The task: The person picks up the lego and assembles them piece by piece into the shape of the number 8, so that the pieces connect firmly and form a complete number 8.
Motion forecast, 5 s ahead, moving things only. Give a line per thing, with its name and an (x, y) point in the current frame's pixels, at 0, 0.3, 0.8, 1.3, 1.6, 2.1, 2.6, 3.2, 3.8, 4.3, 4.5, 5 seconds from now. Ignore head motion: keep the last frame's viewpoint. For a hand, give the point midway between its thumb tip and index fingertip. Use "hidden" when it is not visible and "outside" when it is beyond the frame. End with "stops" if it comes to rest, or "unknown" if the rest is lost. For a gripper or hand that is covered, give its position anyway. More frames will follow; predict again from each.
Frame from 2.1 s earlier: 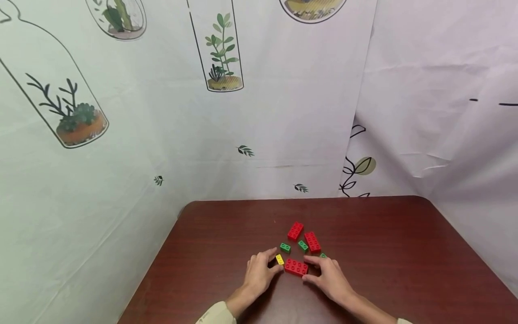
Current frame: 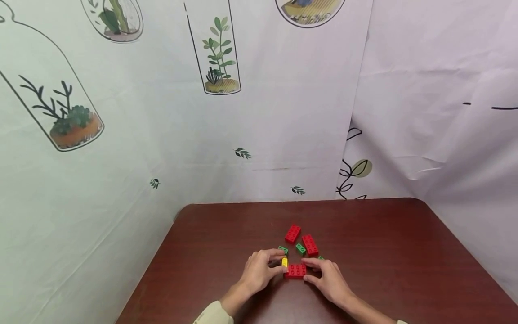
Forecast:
right hand: (300, 273) (300, 274) (300, 274) (300, 274) (300, 274) (300, 274) (301, 266) (325, 248) (323, 258) stops

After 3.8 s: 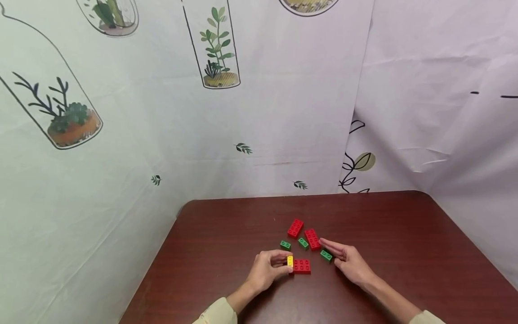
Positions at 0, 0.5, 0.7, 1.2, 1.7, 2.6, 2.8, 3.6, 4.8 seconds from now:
small green lego brick: (326, 256) (326, 256) (326, 256) (325, 256) (323, 257) (320, 259) (320, 259) (318, 255) (309, 260)
right hand: (326, 253) (324, 254) (325, 254) (324, 255) (320, 260) (317, 261) (317, 260) (316, 256) (306, 261)

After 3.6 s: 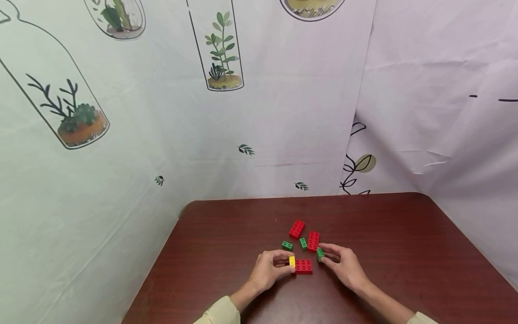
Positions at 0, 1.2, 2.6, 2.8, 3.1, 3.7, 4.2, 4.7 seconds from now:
small green lego brick: (321, 255) (311, 259) stops
right hand: (318, 256) (308, 261) (304, 265) stops

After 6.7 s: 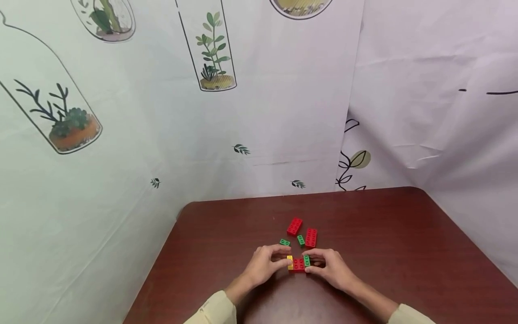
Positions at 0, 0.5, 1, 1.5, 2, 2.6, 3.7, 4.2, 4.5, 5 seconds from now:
red 2x4 lego brick: (295, 226) (295, 226) (295, 226) (295, 226) (295, 226) (295, 228) (290, 238) (294, 254) (296, 258) (297, 259)
left hand: (289, 259) (283, 226) (285, 229) (289, 230) (291, 230) (290, 232) (285, 244) (287, 260) (289, 264) (290, 263)

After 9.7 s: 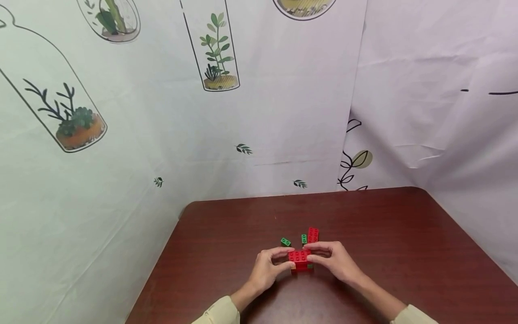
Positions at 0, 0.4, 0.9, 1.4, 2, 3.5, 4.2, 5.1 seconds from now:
left hand: (293, 260) (293, 260) (293, 261) (293, 260) (294, 261) (280, 239) (285, 243) (285, 244)

